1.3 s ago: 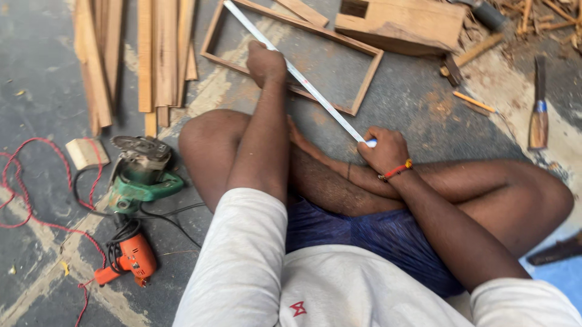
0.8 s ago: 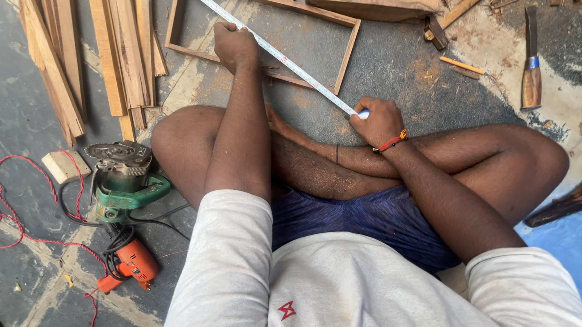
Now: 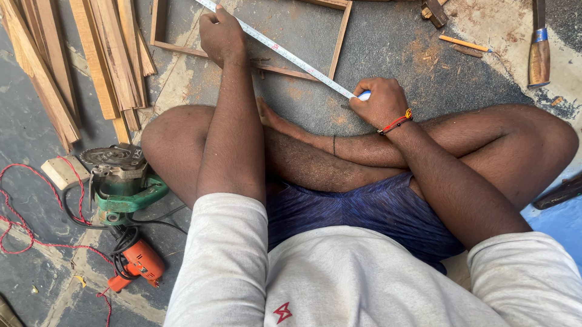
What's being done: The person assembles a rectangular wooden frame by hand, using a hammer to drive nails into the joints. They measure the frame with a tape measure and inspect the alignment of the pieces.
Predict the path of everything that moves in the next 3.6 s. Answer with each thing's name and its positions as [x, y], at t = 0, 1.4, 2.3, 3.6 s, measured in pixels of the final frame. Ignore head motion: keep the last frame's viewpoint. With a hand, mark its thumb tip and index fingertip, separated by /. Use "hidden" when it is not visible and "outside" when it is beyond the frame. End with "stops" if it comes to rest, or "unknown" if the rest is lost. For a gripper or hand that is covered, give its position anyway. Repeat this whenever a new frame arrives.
white tape measure: [364, 94] [364, 95] [364, 95] [358, 125]
rectangular wooden frame: [250, 29] [250, 29] [250, 29] [251, 42]
left hand: [218, 9]/[224, 20] [215, 10]/[222, 20] [227, 14]/[222, 22] [310, 119]/[314, 71]
right hand: [352, 101]/[356, 100] [351, 103]/[355, 101] [351, 104]/[356, 101] [350, 119]/[354, 106]

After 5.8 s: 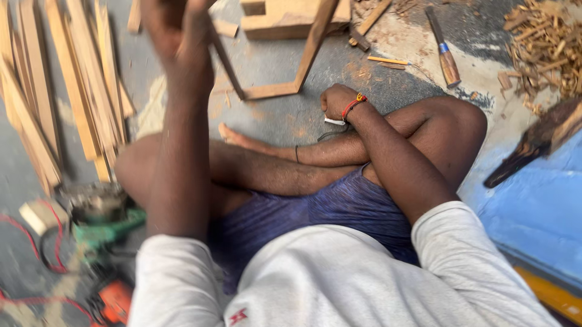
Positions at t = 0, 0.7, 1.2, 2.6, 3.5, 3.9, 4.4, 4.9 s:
white tape measure: [334, 119] [341, 101] stops
rectangular wooden frame: hidden outside outside [216, 22] [249, 28] [294, 45] [238, 45] [248, 47]
wooden-handled hammer: [366, 26] [366, 26] [366, 26] [302, 18] [249, 20] [242, 28] [235, 38] [337, 30]
right hand: [330, 113]/[326, 108] [459, 29]/[451, 28] [387, 20]/[376, 3] [285, 53]/[292, 12] [287, 57]/[300, 25] [297, 62]/[307, 24] [278, 69]/[287, 37] [312, 63]/[315, 42]

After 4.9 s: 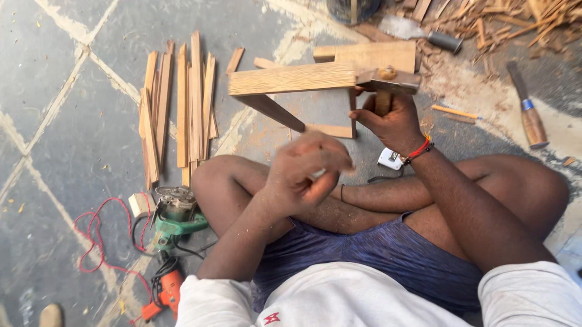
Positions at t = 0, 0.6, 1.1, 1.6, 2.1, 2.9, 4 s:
rectangular wooden frame: [298, 98] [308, 94] [303, 89] [305, 85] stops
small nail: [349, 169] hidden hidden hidden hidden [365, 70] [364, 76]
left hand: [335, 166]/[347, 166] [348, 73]/[353, 68] [348, 33]/[349, 25] [351, 32]/[355, 21] [350, 29]/[352, 20] [358, 61]/[358, 60] [361, 64]/[361, 64]
right hand: [353, 116]/[359, 98] [356, 112]/[360, 92] [361, 103]/[359, 86] [356, 105]/[362, 86] [353, 105]/[361, 86] [356, 106]/[365, 87] [354, 110]/[362, 90]

